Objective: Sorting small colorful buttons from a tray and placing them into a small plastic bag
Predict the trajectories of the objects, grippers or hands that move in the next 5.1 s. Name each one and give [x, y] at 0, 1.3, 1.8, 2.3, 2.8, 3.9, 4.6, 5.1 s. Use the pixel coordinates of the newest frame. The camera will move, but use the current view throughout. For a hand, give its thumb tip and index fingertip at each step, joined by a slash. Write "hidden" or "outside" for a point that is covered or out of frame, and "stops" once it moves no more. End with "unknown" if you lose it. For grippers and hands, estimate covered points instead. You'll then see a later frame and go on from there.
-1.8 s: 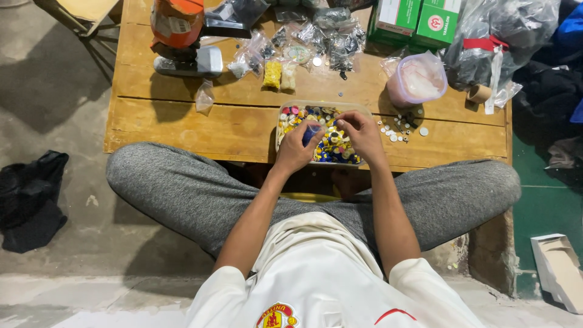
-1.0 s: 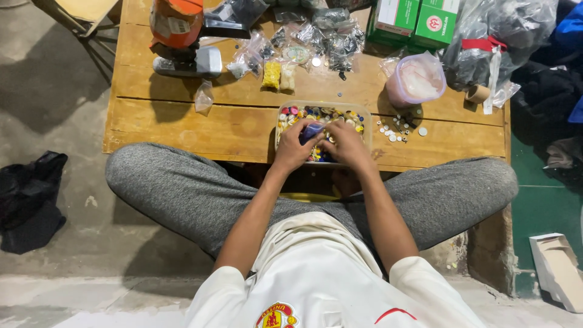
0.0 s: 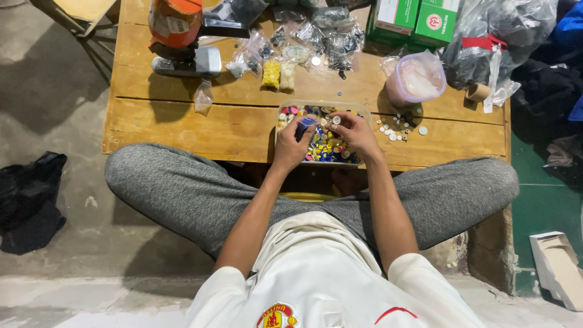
left hand: [314, 126]/[312, 121] [315, 128]/[313, 121] [321, 130]/[313, 117] [320, 129]/[315, 122] [318, 140]/[321, 119] [315, 140]/[321, 129] [322, 138]/[322, 129] [318, 144]/[322, 121]
right hand: [331, 129]/[329, 114] [335, 130]/[330, 114] [341, 121]/[336, 111] [332, 123]/[329, 114] [329, 121]/[325, 113] [324, 130]/[324, 121] stops

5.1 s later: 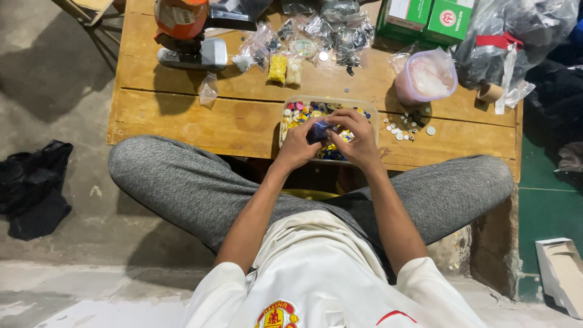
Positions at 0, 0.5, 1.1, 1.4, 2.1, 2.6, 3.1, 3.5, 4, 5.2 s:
small plastic bag of blue buttons: [318, 131] [319, 132] [317, 133] [317, 132] [318, 131] [316, 130] [315, 133] [318, 130] [320, 128] [314, 72]
left hand: [322, 142]/[328, 119] [325, 140]/[329, 125] [328, 142]/[324, 132] [328, 138]/[330, 123] [329, 140]/[329, 121] [329, 135]/[330, 119] [327, 130]/[329, 119] [324, 124]/[330, 116] [321, 118]/[328, 107] [319, 123]/[321, 111]
right hand: [328, 129]/[326, 118] [328, 131]/[325, 119] [323, 135]/[322, 125] [330, 128]/[326, 122] [330, 129]/[326, 120] [332, 126]/[331, 119] [332, 133]/[323, 121] [330, 130]/[325, 117] [329, 122]/[326, 117] [315, 56]/[317, 54]

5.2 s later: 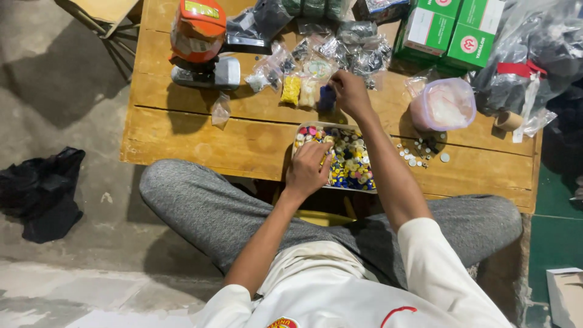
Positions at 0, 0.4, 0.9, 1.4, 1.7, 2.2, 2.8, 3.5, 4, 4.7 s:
small clear plastic bag: [220, 110] [220, 110] [220, 110] [220, 110] [220, 110] [235, 110] [332, 149] [332, 146] [335, 141] [338, 150]
left hand: [331, 155]/[334, 144] [327, 153]/[332, 144] [324, 155]/[330, 148] [327, 155]/[332, 147] [277, 113]/[277, 109] [243, 109]/[237, 108] [335, 151]/[333, 144] [325, 138]/[321, 131] [339, 156]/[334, 147] [344, 173]/[349, 143]
right hand: [329, 82]/[331, 80] [326, 77]/[330, 77] [335, 80]/[332, 72] [360, 123]/[357, 118] [368, 150]/[364, 142] [365, 152]/[361, 144] [343, 148]/[342, 139] [350, 149]/[353, 142] [346, 154]/[350, 149] [344, 156]/[347, 148]

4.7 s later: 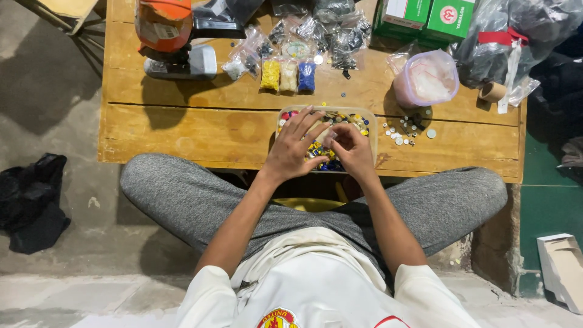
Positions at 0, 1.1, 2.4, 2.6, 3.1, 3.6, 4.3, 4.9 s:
small clear plastic bag: [322, 133] [294, 124] [305, 133] [306, 134] [305, 133] [306, 133] [305, 131] [298, 129]
left hand: [330, 157]/[331, 124] [310, 130]/[299, 110] [322, 145]/[315, 120] [323, 146]/[316, 121] [322, 142]/[315, 122] [322, 143]/[315, 121] [321, 139]/[310, 118] [315, 134]/[297, 114]
right hand: [328, 139]/[331, 130] [316, 141]/[315, 127] [340, 132]/[332, 121] [338, 133]/[332, 124] [344, 129]/[334, 123] [338, 137]/[336, 131] [339, 126]/[335, 120] [321, 147]/[317, 137]

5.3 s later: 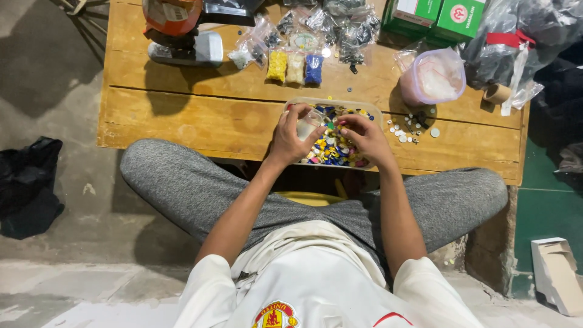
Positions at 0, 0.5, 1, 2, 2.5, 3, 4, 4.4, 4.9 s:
small clear plastic bag: [309, 124] [309, 125] [313, 128] [320, 131] stops
left hand: [325, 130]/[309, 109] [326, 132]/[311, 110] [328, 136]/[316, 114] [330, 140]/[324, 122] stops

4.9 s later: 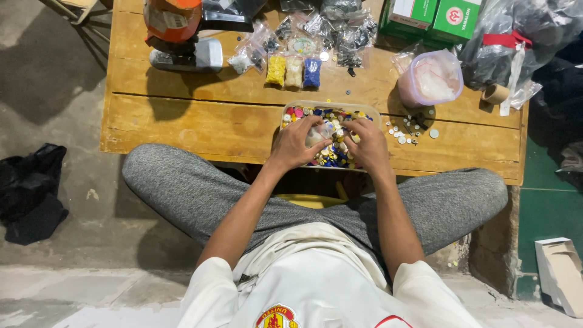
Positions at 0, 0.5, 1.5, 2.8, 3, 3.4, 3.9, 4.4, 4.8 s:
right hand: [345, 133]/[342, 125] [340, 128]/[336, 121] [345, 129]/[336, 118] [334, 134]/[330, 125] [338, 133]/[332, 121] [340, 133]/[338, 126] [349, 129]/[338, 116] [338, 154]/[333, 147] [334, 163]/[330, 150]

